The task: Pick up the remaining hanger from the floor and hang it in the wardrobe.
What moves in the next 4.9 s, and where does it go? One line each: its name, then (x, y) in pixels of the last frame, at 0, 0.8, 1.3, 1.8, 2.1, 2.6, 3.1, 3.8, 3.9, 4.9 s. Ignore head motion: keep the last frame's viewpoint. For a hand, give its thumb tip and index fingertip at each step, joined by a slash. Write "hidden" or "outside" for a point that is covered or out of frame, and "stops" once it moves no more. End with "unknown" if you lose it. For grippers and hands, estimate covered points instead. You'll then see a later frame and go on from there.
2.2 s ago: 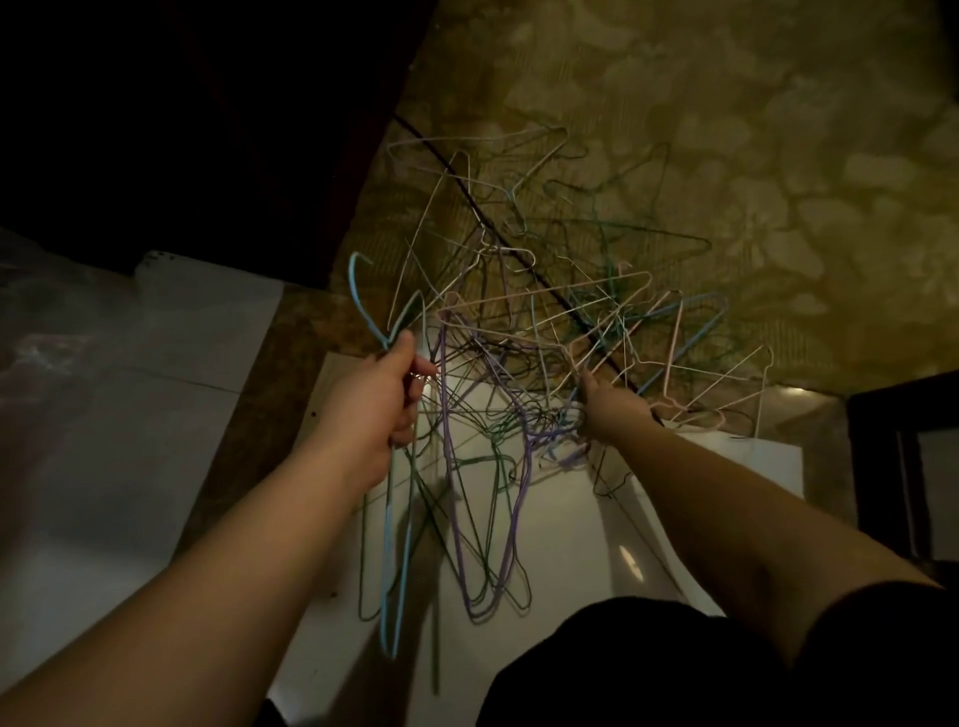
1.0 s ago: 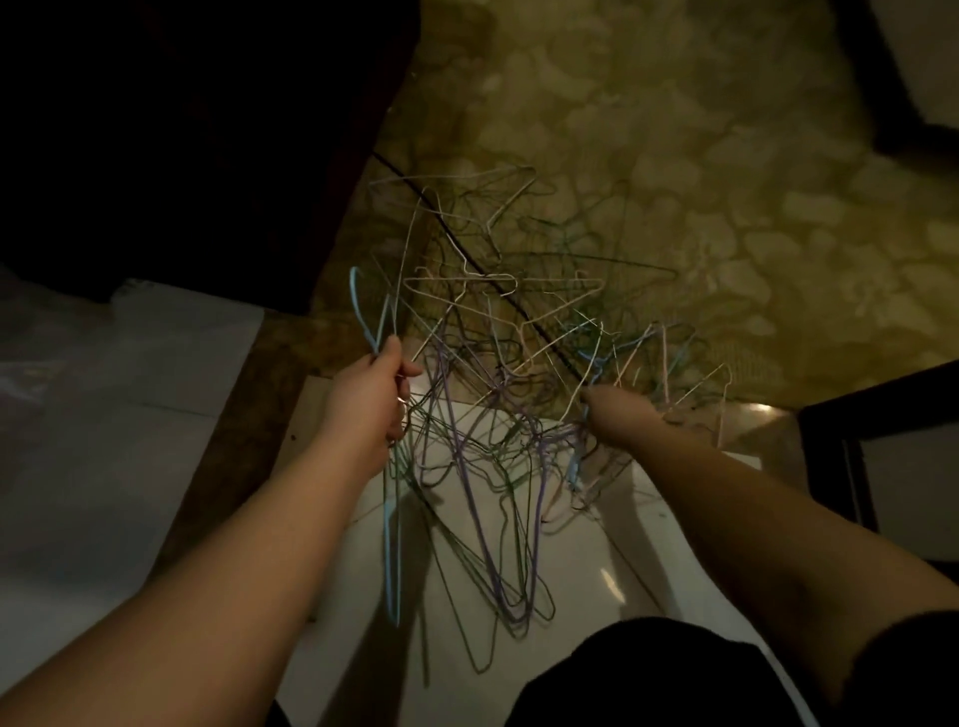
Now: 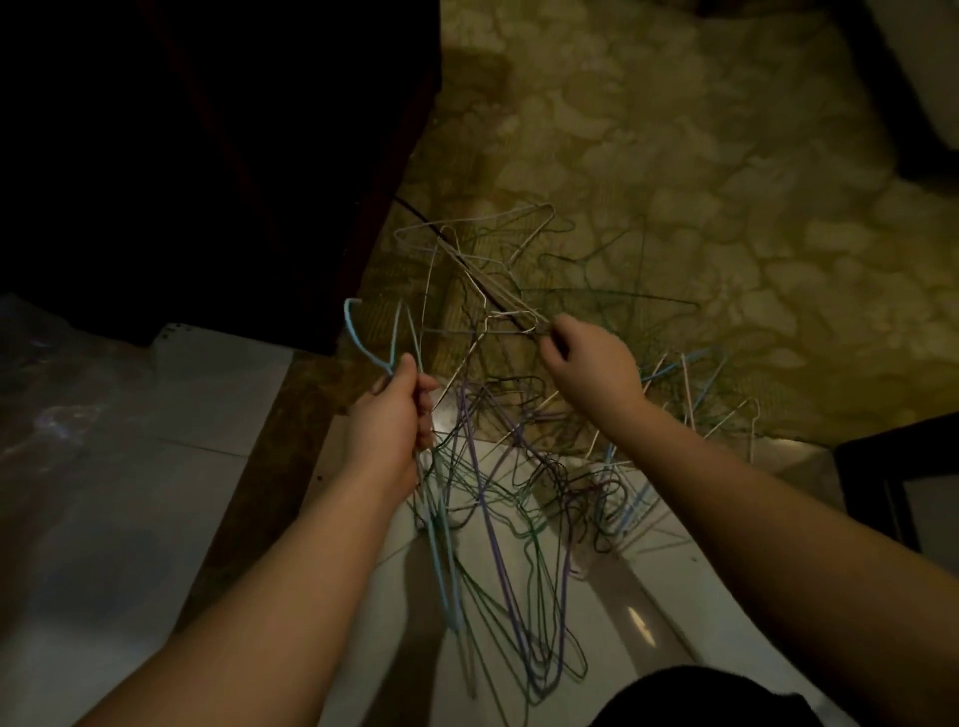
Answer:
light blue hanger: (411, 417) (445, 378) (413, 355) (392, 363) (413, 353) (473, 322) (453, 418) hidden hidden hidden
large blue wire hanger: (429, 480) (453, 401) (433, 364) (406, 386) (426, 376) (480, 365) (471, 607) hidden hidden hidden
pale pink hanger: (491, 288) (450, 367) (425, 405) (422, 393) (433, 381) (504, 360) hidden hidden hidden hidden
purple hanger: (521, 525) (521, 525) (531, 546) (566, 467) (643, 381) (631, 400) hidden hidden hidden hidden
thin dark wire hanger: hidden hidden hidden (562, 466) (638, 367) (609, 392) (596, 544) hidden hidden hidden
left hand: (411, 360)/(433, 385) (459, 346)/(478, 375) (439, 356)/(414, 403) (424, 339)/(411, 388) (442, 317)/(439, 366) (521, 327)/(534, 321) (551, 410)/(581, 425) unknown
right hand: (541, 336)/(554, 349) (529, 390)/(519, 370) (548, 518)/(572, 501) (604, 429)/(615, 420) (686, 354)/(672, 353) (627, 288)/(607, 288) (585, 337)/(524, 346) unknown

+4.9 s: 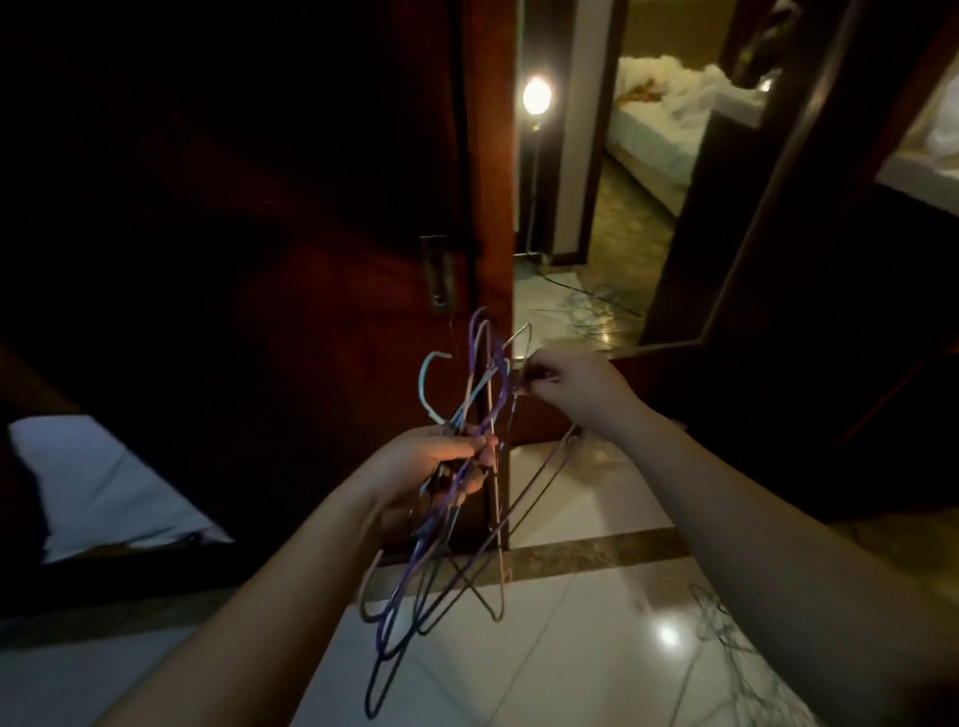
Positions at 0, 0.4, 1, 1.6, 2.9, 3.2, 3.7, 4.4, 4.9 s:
light blue hanger: (465, 435) (144, 484) outside outside outside outside outside outside outside
large blue wire hanger: (437, 525) (99, 596) outside outside outside outside outside outside outside
pale pink hanger: (472, 480) (148, 540) outside outside outside outside outside outside outside
purple hanger: (457, 480) (132, 544) outside outside outside outside outside outside outside
thin dark wire hanger: (465, 502) (131, 562) outside outside hidden hidden hidden hidden hidden
left hand: (486, 447)/(498, 448) (160, 479)/(192, 486) outside outside outside outside outside outside outside
right hand: (526, 387)/(522, 381) (248, 416)/(229, 416) outside outside outside outside outside outside outside

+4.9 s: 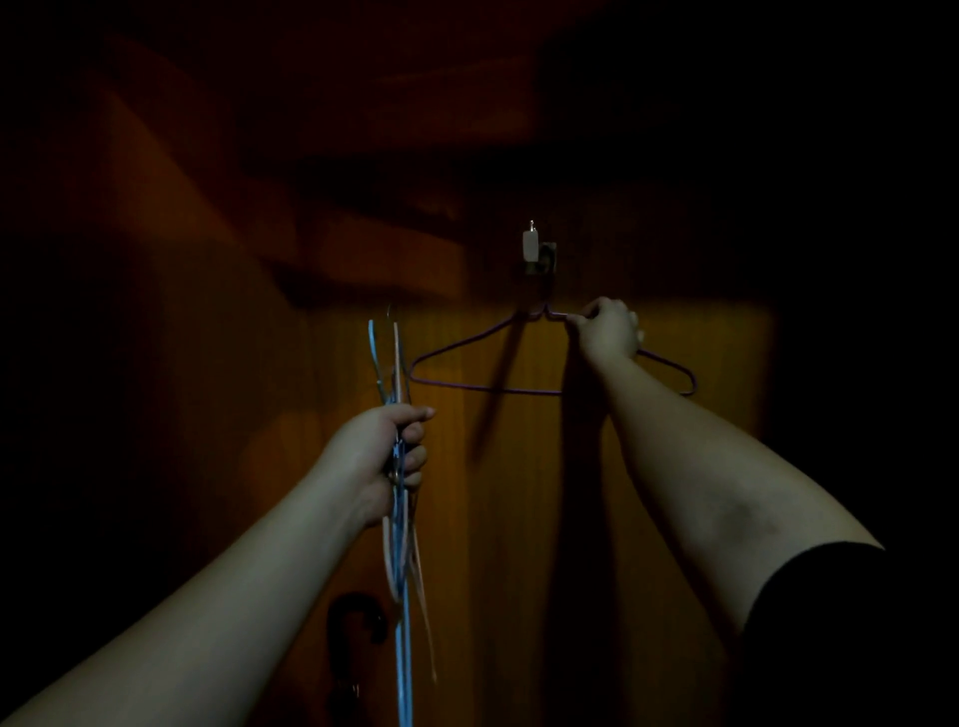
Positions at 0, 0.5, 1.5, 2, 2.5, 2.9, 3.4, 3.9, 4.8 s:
light blue hanger: (396, 447) (359, 492) (368, 591) (361, 582) (389, 577) (363, 547) (361, 480) (358, 458) (376, 464)
large blue wire hanger: (403, 517) (350, 582) (338, 676) (316, 669) (364, 643) (340, 624) (357, 557) (357, 528) (371, 540)
pale pink hanger: (405, 487) (371, 540) (361, 674) (347, 658) (371, 672) (352, 652) (373, 574) (375, 544) (388, 556)
thin dark wire hanger: hidden (361, 526) (339, 659) (504, 610) (545, 565) (587, 497) (584, 384) (552, 336) (548, 357)
left hand: (425, 413)/(436, 413) (386, 470)/(401, 468) (388, 575)/(404, 590) (387, 560)/(401, 572) (405, 561)/(419, 568) (382, 529)/(397, 536) (381, 452)/(395, 458) (389, 428)/(392, 449) (401, 431)/(416, 437)
right hand: (574, 313)/(584, 311) (591, 335)/(618, 328) (413, 527)/(410, 546) (485, 486)/(493, 519) (529, 464)/(532, 495) (614, 421)/(607, 440) (600, 325)/(596, 341) (562, 281)/(562, 291) (550, 302)/(549, 313)

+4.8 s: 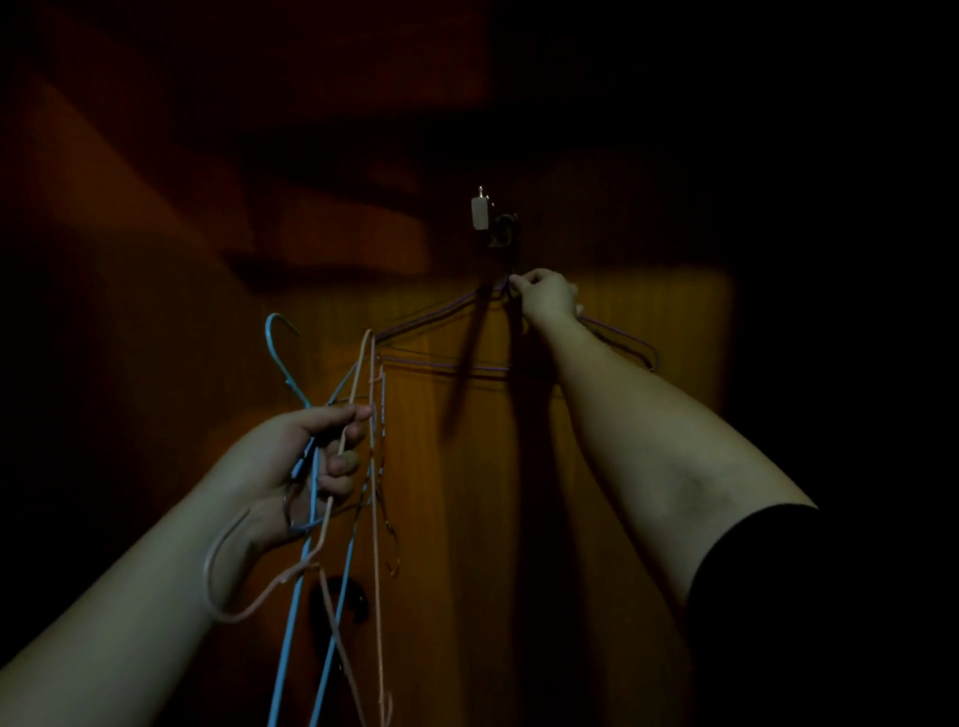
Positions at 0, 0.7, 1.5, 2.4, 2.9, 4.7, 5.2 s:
light blue hanger: (334, 442) (328, 444) (334, 522) (332, 542) (329, 527) hidden hidden
large blue wire hanger: (333, 517) (328, 519) (324, 632) (350, 639) (343, 613) hidden hidden
pale pink hanger: (351, 532) (340, 537) (315, 586) (404, 571) (535, 465) (509, 331) (508, 330)
thin dark wire hanger: (514, 330) (512, 329) (478, 345) (478, 345) (478, 345) hidden hidden
left hand: (360, 408)/(374, 413) (357, 417)/(371, 420) (367, 496)/(378, 499) (351, 505)/(366, 509) (356, 496)/(359, 506) unknown
right hand: (514, 274)/(514, 285) (514, 281)/(533, 285) (353, 552)/(343, 589) (501, 598)/(491, 583) (617, 471)/(614, 463) (548, 309)/(554, 307) unknown

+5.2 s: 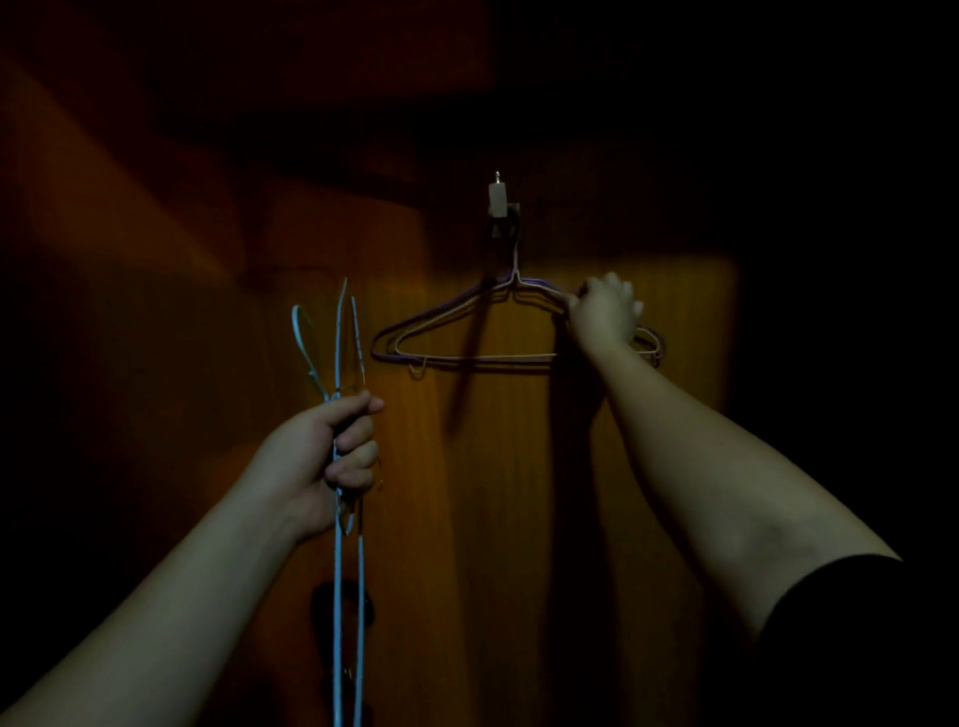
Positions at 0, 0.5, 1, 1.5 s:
light blue hanger: hidden (341, 444) (323, 518) (329, 608)
large blue wire hanger: hidden (345, 519) (319, 579) (323, 627)

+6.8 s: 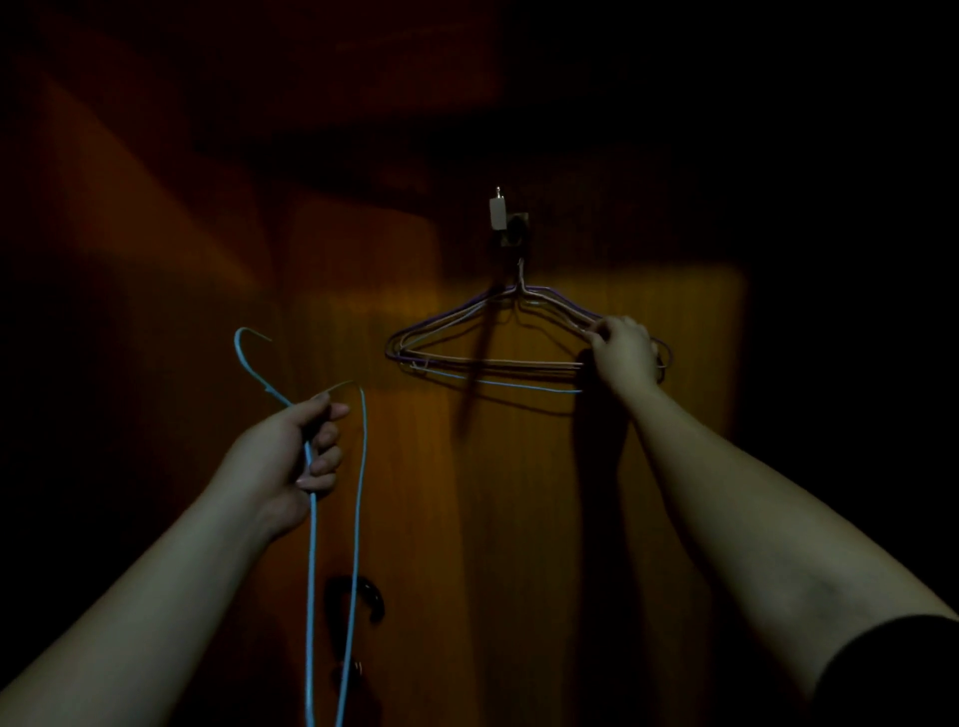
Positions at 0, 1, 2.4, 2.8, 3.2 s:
light blue hanger: (333, 480) (353, 534) (543, 401) (532, 326) (520, 310)
left hand: (335, 399)/(345, 405) (367, 443)/(361, 449) (429, 361)/(423, 350) (406, 323)/(386, 301) (399, 317)/(377, 296)
right hand: (592, 331)/(594, 329) (555, 348)/(555, 357) (652, 424)/(645, 445) (645, 345)/(634, 359) (621, 313)/(618, 332)

